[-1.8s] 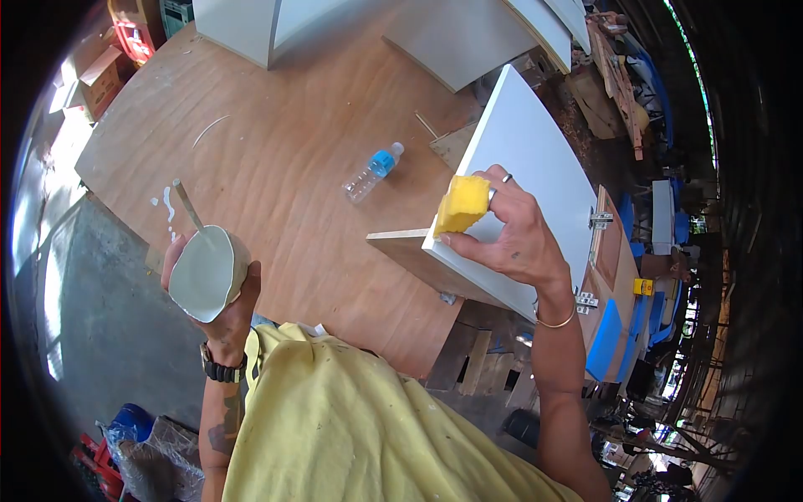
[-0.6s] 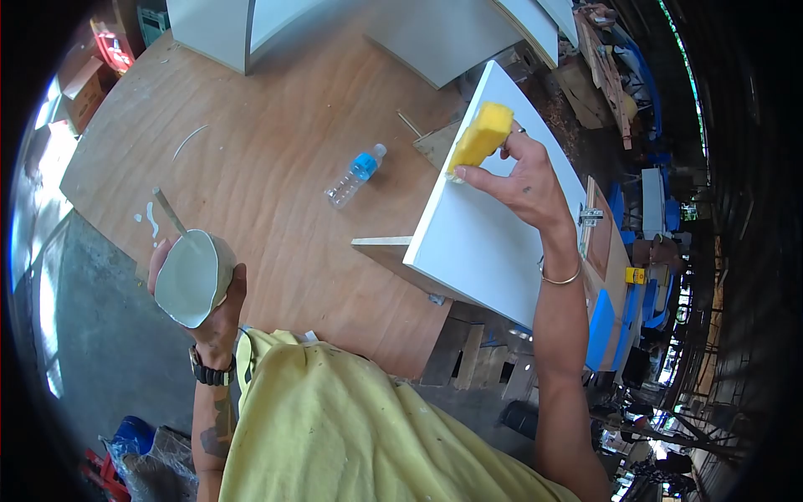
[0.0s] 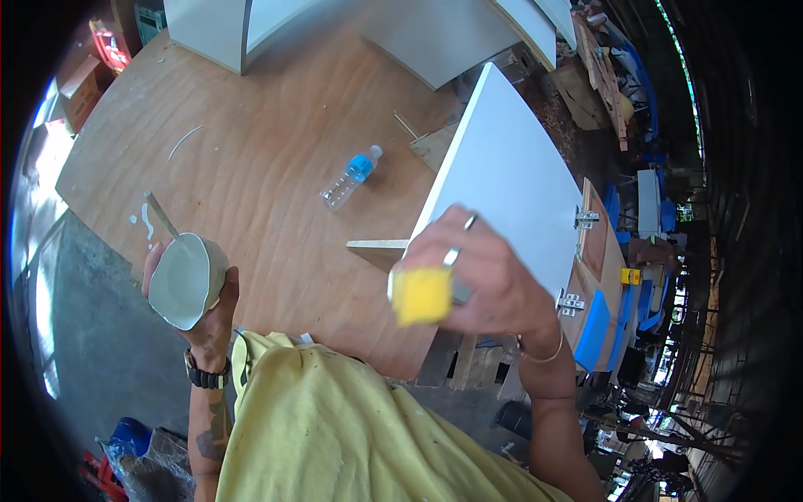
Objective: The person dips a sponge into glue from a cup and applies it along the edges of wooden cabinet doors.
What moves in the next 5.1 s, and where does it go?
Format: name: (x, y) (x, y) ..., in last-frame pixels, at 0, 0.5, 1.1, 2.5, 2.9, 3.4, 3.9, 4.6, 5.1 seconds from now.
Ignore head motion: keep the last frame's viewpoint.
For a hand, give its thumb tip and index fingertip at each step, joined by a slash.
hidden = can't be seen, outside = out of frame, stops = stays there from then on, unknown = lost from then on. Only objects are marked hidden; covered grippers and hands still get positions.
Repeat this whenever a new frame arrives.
yellow sponge: (422, 295) (475, 125) (472, 122) (506, 45) (488, 55) (370, 230) (333, 249) (285, 275) (313, 165)
glue cup with stirring stick: (186, 280) (181, 273) (186, 272) (198, 234) (194, 232) (213, 222) hidden hidden (263, 220)
left hand: (229, 269)/(170, 245) (221, 261)/(163, 239) (225, 260)/(168, 235) (235, 235)/(181, 203) (232, 233)/(180, 199) (239, 222)/(212, 200) (321, 256)/(301, 209) (282, 295)/(259, 234) (327, 181)/(323, 151)
right hand: (416, 297)/(408, 264) (458, 158)/(473, 133) (461, 158)/(474, 129) (499, 60)/(503, 54) (486, 73)/(490, 64) (377, 260)/(393, 218) (337, 393)/(388, 346) (319, 291)/(330, 271) (425, 352)/(466, 316)

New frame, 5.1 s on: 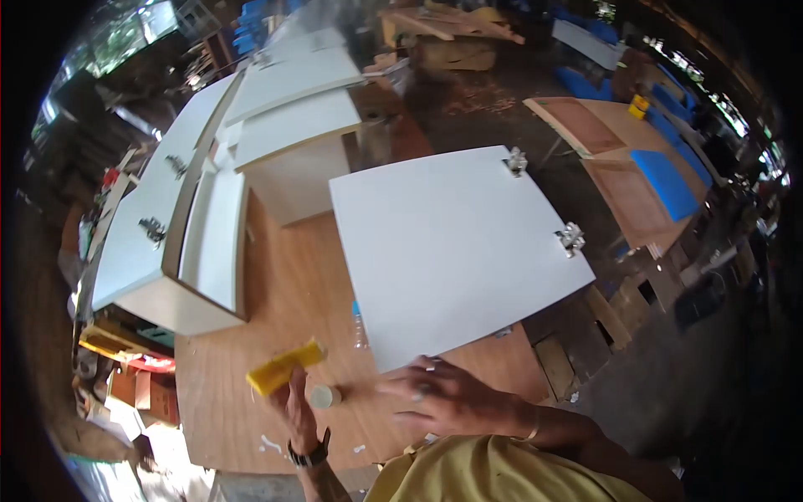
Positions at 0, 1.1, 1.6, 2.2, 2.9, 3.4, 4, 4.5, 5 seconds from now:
yellow sponge: (285, 368) (308, 225) (310, 244) (306, 219) (316, 268) (307, 269) (330, 349) (261, 439) (248, 442)
left hand: (296, 370)/(285, 357) (328, 231)/(325, 223) (331, 251)/(326, 238) (327, 228)/(325, 218) (340, 280)/(335, 264) (332, 277)/(326, 262) (357, 361)/(349, 343) (279, 444)/(265, 427) (260, 444)/(252, 431)
right hand: (399, 418)/(384, 389) (530, 407)/(532, 403) (530, 412)/(532, 408) (533, 416)/(536, 412) (534, 419)/(535, 415) (534, 424)/(537, 421) (531, 426)/(533, 422) (357, 208)/(349, 194) (354, 187)/(335, 177)

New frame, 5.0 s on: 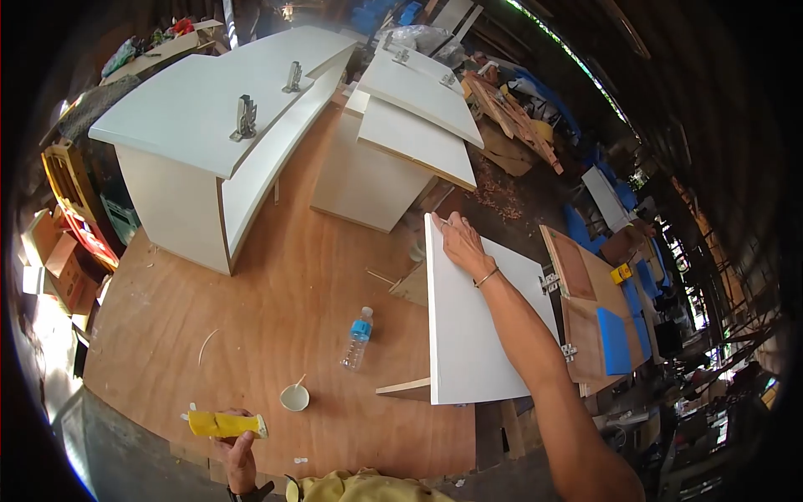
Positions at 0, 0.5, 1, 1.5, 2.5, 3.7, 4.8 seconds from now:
yellow sponge: (226, 425) (228, 406) (230, 411) (232, 418) (239, 420) (250, 421) (336, 418)
left hand: (247, 435)/(233, 414) (250, 417)/(238, 399) (254, 423)/(242, 405) (255, 429)/(244, 411) (263, 433)/(253, 413) (273, 435)/(262, 413) (348, 436)/(335, 426)
right hand: (449, 234)/(437, 215) (449, 238)/(436, 220) (447, 248)/(437, 233) (448, 265)/(438, 251) (453, 298)/(438, 282) (460, 382)/(446, 358) (400, 465)/(368, 442)

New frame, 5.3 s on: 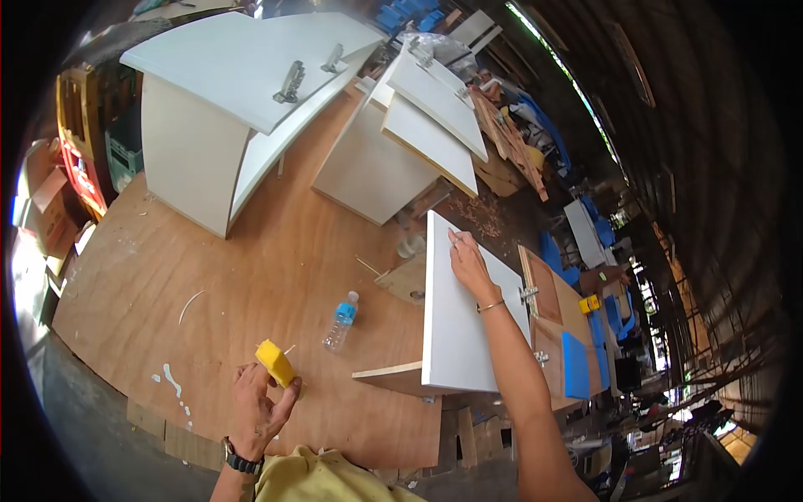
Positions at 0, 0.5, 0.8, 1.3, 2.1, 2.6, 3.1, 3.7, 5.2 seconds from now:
yellow sponge: (275, 363) (264, 359) (269, 361) (270, 366) (278, 379) (280, 382) (281, 384) (341, 400) (418, 222)
left hand: (296, 383)/(284, 379) (283, 378)/(273, 371) (292, 380)/(282, 372) (293, 387)/(283, 379) (299, 398)/(289, 387) (301, 404)/(292, 392) (303, 407)/(294, 394) (367, 416)/(356, 398) (426, 216)/(421, 209)
right hand: (454, 248)/(449, 231) (443, 227)/(435, 213) (443, 231)/(435, 221) (443, 242)/(442, 244) (442, 264)/(441, 264) (445, 280)/(434, 266) (446, 295)/(436, 279) (417, 402)/(407, 371) (412, 497)/(417, 496)

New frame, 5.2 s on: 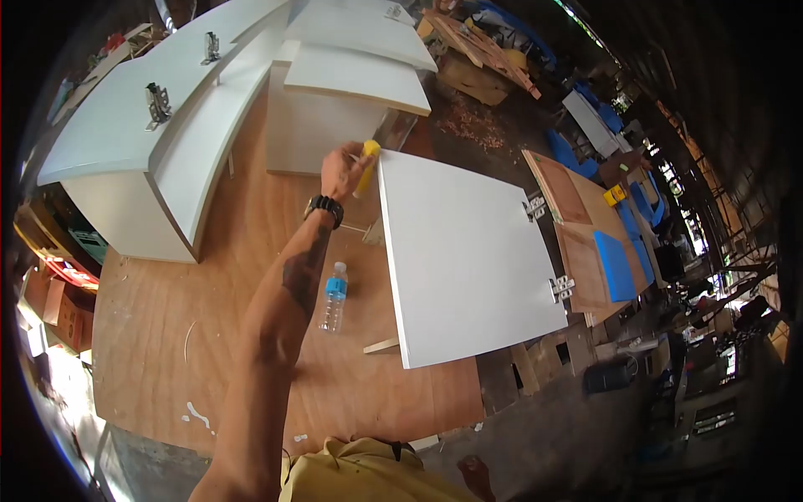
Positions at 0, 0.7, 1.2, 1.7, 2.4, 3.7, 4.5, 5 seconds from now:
yellow sponge: (366, 167) (367, 183) (371, 207) (376, 242) (329, 378) (298, 372) (304, 383) (295, 398)
left hand: (372, 158)/(365, 151) (370, 172)/(368, 166) (374, 198)/(374, 189) (379, 235)/(382, 226) (310, 383)/(304, 360) (297, 391)/(251, 370) (294, 380)/(256, 361) (295, 380)/(256, 363)
right hand: (457, 464)/(464, 460) (447, 494)/(451, 491) (448, 493)/(453, 489) (449, 488)/(454, 485) (436, 449)/(436, 436) (288, 378)/(295, 368) (300, 386)/(297, 373) (300, 398)/(286, 389)

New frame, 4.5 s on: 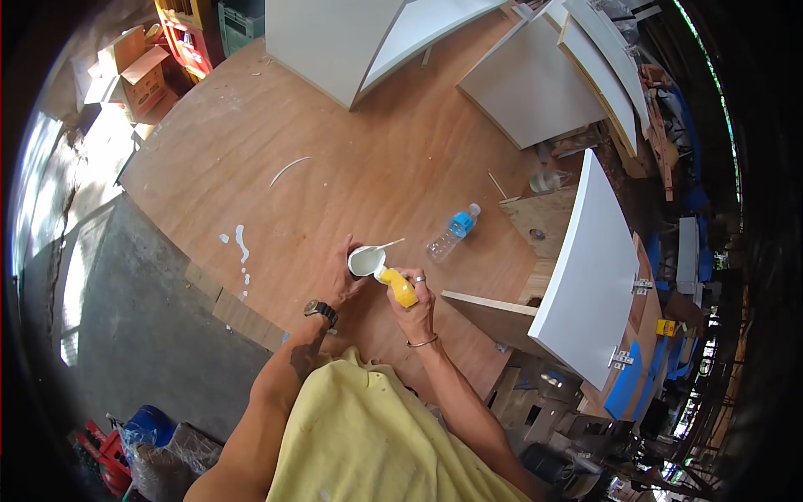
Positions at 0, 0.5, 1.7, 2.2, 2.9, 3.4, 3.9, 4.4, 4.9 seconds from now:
yellow sponge: (398, 286) (376, 294) (482, 304) (629, 204) (622, 151) (601, 134) (589, 205) (612, 160) (593, 241)
right hand: (390, 287)/(398, 273) (378, 297)/(374, 280) (460, 306)/(471, 283) (619, 211)/(617, 210) (613, 161)/(619, 157) (595, 144)/(604, 141) (584, 224)/(596, 213) (603, 173)/(610, 167) (581, 257)/(591, 237)

